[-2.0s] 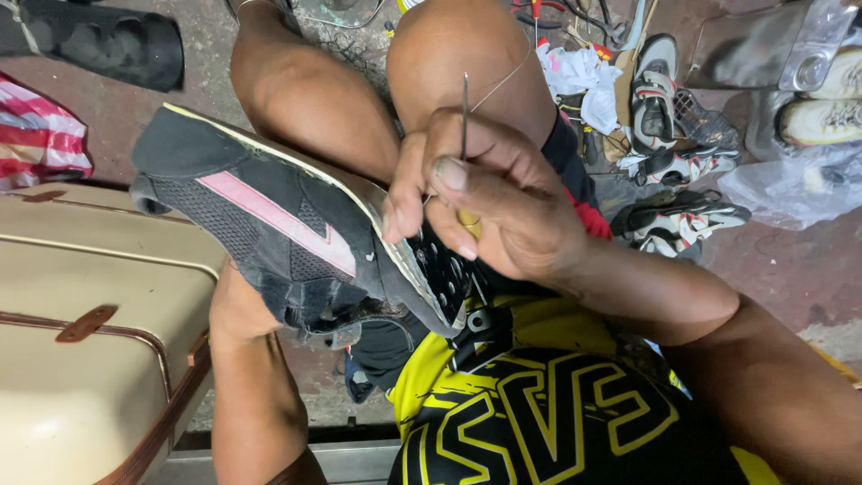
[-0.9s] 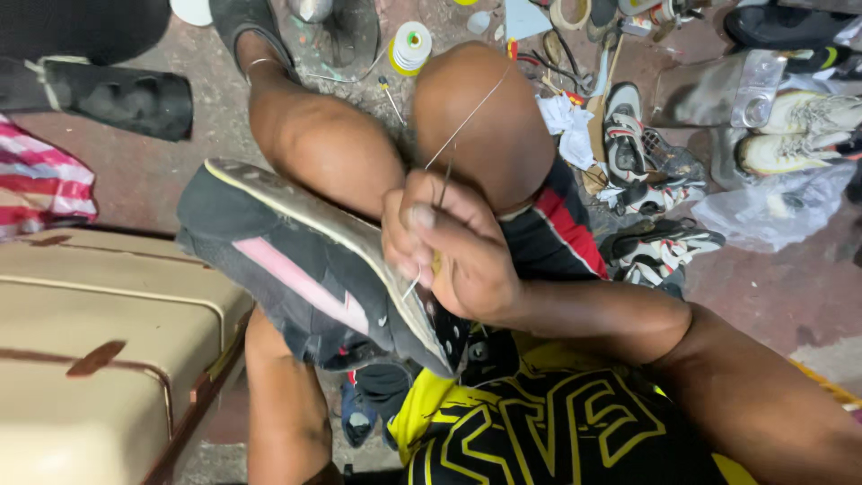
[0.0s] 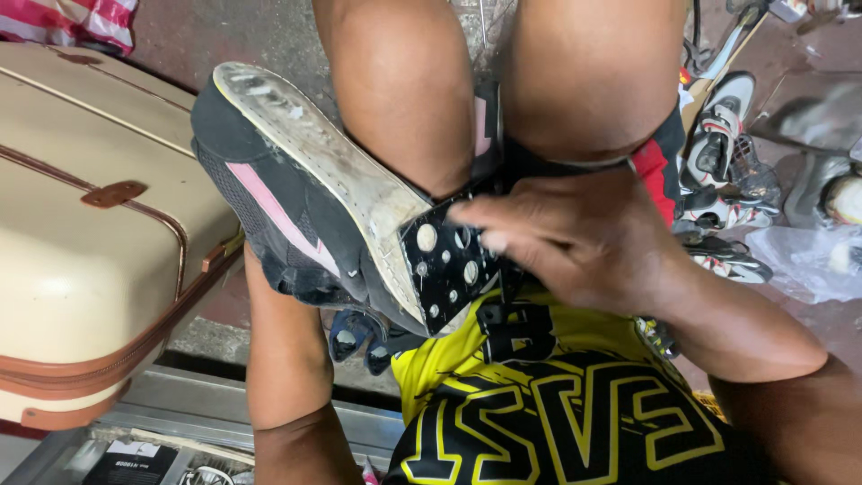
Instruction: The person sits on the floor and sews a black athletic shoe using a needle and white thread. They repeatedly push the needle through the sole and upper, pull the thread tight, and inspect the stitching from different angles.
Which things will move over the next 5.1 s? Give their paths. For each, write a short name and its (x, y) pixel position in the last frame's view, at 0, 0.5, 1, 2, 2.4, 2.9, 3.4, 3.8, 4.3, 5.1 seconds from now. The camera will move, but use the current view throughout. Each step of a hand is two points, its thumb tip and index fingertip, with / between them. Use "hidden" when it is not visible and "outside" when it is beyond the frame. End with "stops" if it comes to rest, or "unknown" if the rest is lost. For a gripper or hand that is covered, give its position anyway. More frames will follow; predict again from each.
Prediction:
black athletic shoe with pink stripe: (330, 209) (321, 191) (318, 192) (329, 160) (337, 171) (333, 169) (339, 158) (334, 156) (340, 155) (340, 149)
sewing awl with wooden handle: (478, 222) (435, 219) (432, 214) hidden hidden hidden (441, 178) (439, 184) (440, 181) (442, 177)
white thread: (447, 166) (448, 173) (447, 164) hidden hidden hidden (261, 186) hidden hidden hidden
left hand: (329, 169)/(320, 129) (337, 163)/(331, 124) (360, 181)/(361, 145) (363, 234)/(370, 203) (360, 207)/(368, 188) (266, 147)/(255, 133) (257, 181)/(281, 179) (333, 205)/(316, 142) (350, 224)/(340, 160) (336, 218)/(335, 160)
right hand: (492, 229)/(464, 204) (449, 243)/(403, 225) (484, 257)/(423, 221) (465, 211)/(434, 184) (446, 210)/(440, 198) (470, 208)/(438, 189) (477, 186)/(447, 178) (469, 201)/(448, 179) (493, 217)/(455, 186) (443, 212)/(511, 179)

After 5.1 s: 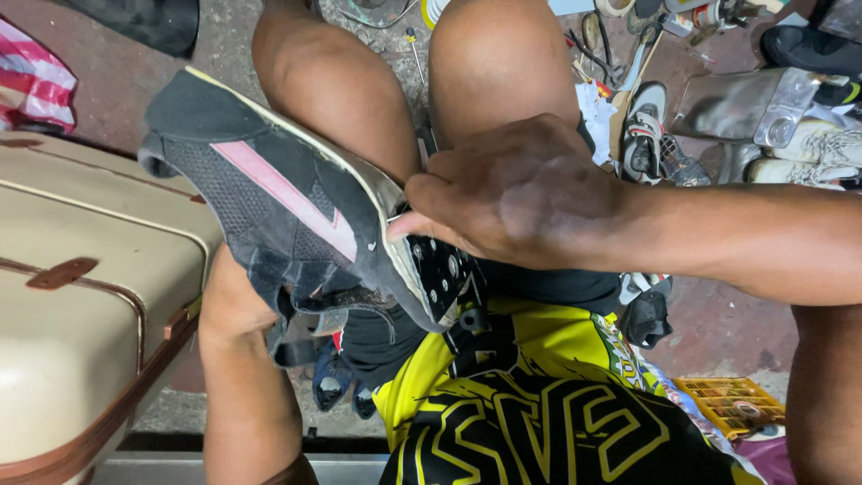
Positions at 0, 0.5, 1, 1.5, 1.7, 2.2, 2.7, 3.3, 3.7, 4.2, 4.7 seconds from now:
black athletic shoe with pink stripe: (299, 205) (304, 214) (322, 194) (361, 206) (361, 206) (361, 206) (361, 206) (361, 206) (361, 206) (361, 206) (309, 194)
sewing awl with wooden handle: (397, 218) (403, 212) (409, 206) (413, 201) (458, 196) (403, 208) (428, 239) (468, 229) (497, 222) (536, 212) (450, 217)
white thread: hidden (413, 209) (421, 241) (337, 256) (362, 265) (356, 243) (414, 289) (451, 167) (393, 178) (437, 205) (414, 209)
left hand: (308, 265)/(300, 211) (224, 243)/(223, 220) (404, 241)/(399, 227) (281, 290)/(266, 250) (314, 276)/(295, 231) (312, 252)/(289, 212) (422, 288)/(371, 214) (466, 308)/(317, 191) (473, 300)/(324, 177) (219, 216)/(223, 204) (209, 193)/(214, 201)
right hand: (404, 249)/(461, 211) (460, 202)/(521, 176) (445, 261)/(492, 225) (415, 212)/(419, 200) (429, 220)/(428, 208) (410, 218)/(412, 194) (438, 280)/(432, 276) (568, 155)/(556, 123) (539, 210)/(512, 162) (523, 229)/(488, 157) (395, 292)/(380, 177)

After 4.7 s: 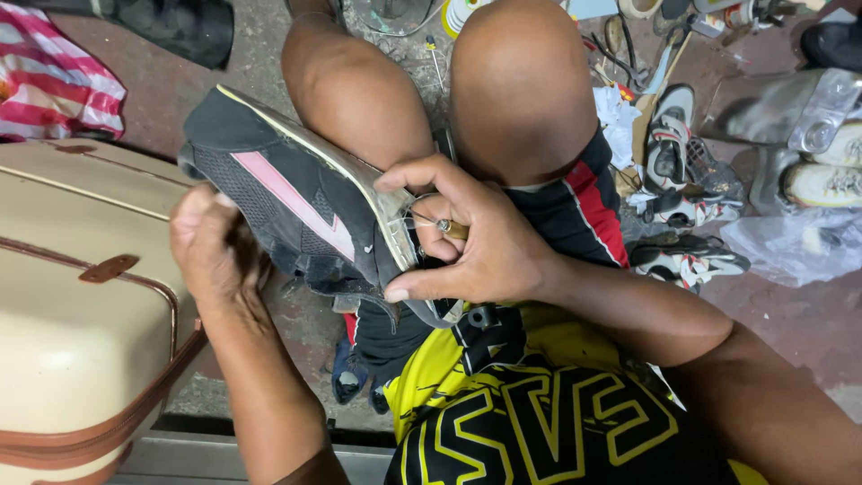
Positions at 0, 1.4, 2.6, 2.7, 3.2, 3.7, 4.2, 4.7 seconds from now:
black athletic shoe with pink stripe: (312, 209) (319, 218) (329, 231) (325, 236) (341, 237) (320, 257) (305, 260) (303, 246)
sewing awl with wooden handle: (451, 228) (472, 208) (407, 126) (403, 123) (434, 213) (429, 267) (409, 210) (413, 229)
white thread: (420, 218) (410, 226) (384, 219) (379, 221) (380, 228) (381, 234) (382, 241) (371, 175)
left hand: (231, 202)/(235, 210) (273, 214)/(276, 178) (343, 199)/(338, 166) (345, 196)/(340, 162) (339, 235)/(333, 198) (337, 222)/(322, 185) (312, 216)/(290, 184) (321, 216)/(300, 182)
right hand: (398, 300)/(383, 190) (434, 232)/(439, 212) (368, 136)/(389, 168) (361, 128)/(385, 160) (397, 197)/(407, 204) (401, 267)/(405, 258) (415, 241)/(386, 217) (440, 269)/(398, 249)

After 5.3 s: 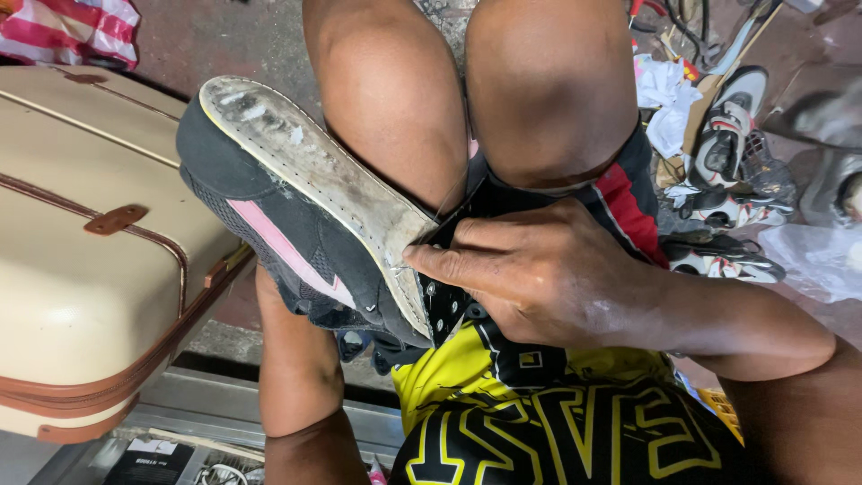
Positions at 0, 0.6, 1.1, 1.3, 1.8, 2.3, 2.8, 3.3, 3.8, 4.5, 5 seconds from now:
black athletic shoe with pink stripe: (307, 222) (313, 201) (313, 198) (326, 205) (321, 187) (322, 178) (318, 174) (315, 173) (317, 172) (321, 173) (313, 180)
sewing awl with wooden handle: (438, 247) (429, 223) hidden hidden hidden hidden hidden hidden hidden (420, 214) (420, 219)
left hand: (346, 191)/(328, 147) (367, 189)/(355, 140) (384, 186)/(376, 135) (383, 203)/(375, 153) (369, 256)/(363, 213) (369, 252)/(359, 200) (368, 248)/(361, 195) (367, 242)/(360, 193) (369, 245)/(363, 191) (240, 167)/(218, 151) (255, 209)/(269, 207)
right hand: (477, 274)/(412, 253) (476, 256)/(419, 239) (455, 260)/(416, 237) (444, 257)/(406, 244) (480, 255)/(441, 236) (465, 255)/(446, 231) (448, 233)/(443, 222) (439, 238)/(442, 220) (436, 229)/(430, 215) (454, 229)/(435, 212) (452, 230)/(435, 216)

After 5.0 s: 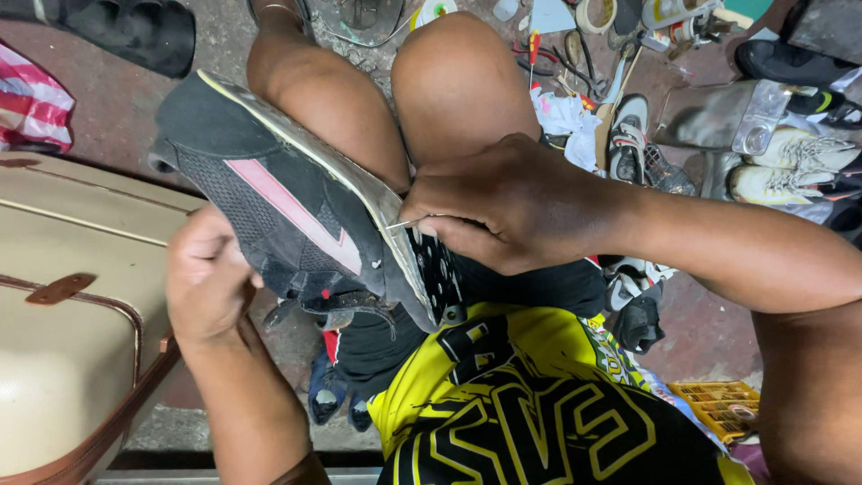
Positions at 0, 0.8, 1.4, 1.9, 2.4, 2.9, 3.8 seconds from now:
black athletic shoe with pink stripe: (299, 209) (296, 200) (294, 205) (293, 197) (296, 202) (306, 190) (327, 204)
sewing awl with wooden handle: (404, 225) (400, 224) (390, 222) (391, 223) hidden hidden (437, 178)
white thread: hidden hidden hidden hidden (415, 208) (426, 244) (348, 271)
left hand: (244, 245)/(256, 244) (311, 232)/(311, 201) (325, 244)/(318, 212) (329, 248)/(318, 208) (268, 233)/(266, 215) (408, 257)/(404, 243) (292, 303)/(268, 255)
right hand: (433, 232)/(416, 220) (426, 241)/(412, 224) (443, 243)/(406, 219) (413, 238)/(425, 215) (451, 204)/(487, 180) (445, 268)/(495, 230) (441, 213)/(434, 219)

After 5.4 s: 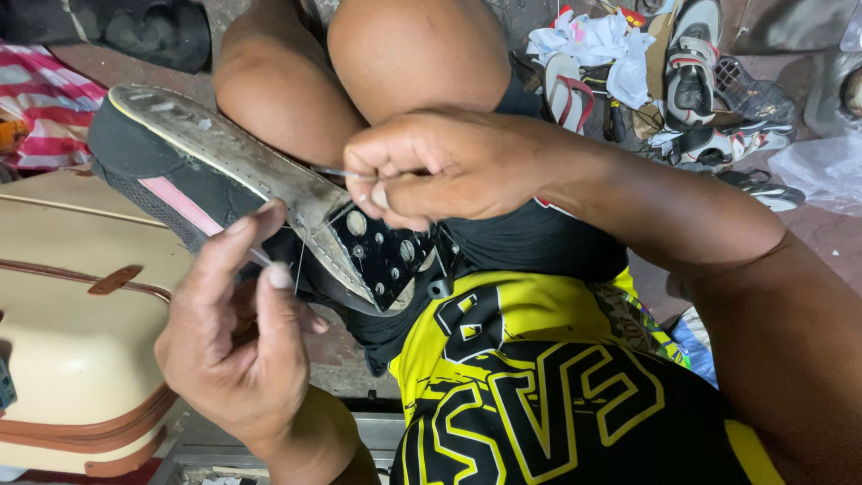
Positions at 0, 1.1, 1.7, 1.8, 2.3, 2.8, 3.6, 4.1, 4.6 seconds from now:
black athletic shoe with pink stripe: (267, 189) (267, 189) (267, 189) (267, 189) (257, 187) (285, 194) (289, 188) (300, 214) (282, 214)
sewing awl with wooden handle: (361, 178) hidden (497, 180) (492, 178) (414, 208) (419, 208) (406, 186) (356, 141) (324, 99)
white thread: (299, 259) (373, 143) (412, 198) (401, 198) (401, 105) (379, 115) (417, 112) (391, 76) (353, 38)
left hand: (277, 264)/(237, 222) (430, 279)/(233, 177) (164, 250)/(143, 244) (196, 217)/(191, 209) (211, 192)/(219, 202) (303, 229)/(292, 200) (263, 223)/(263, 175) (288, 195)/(295, 153) (290, 213)/(303, 171)

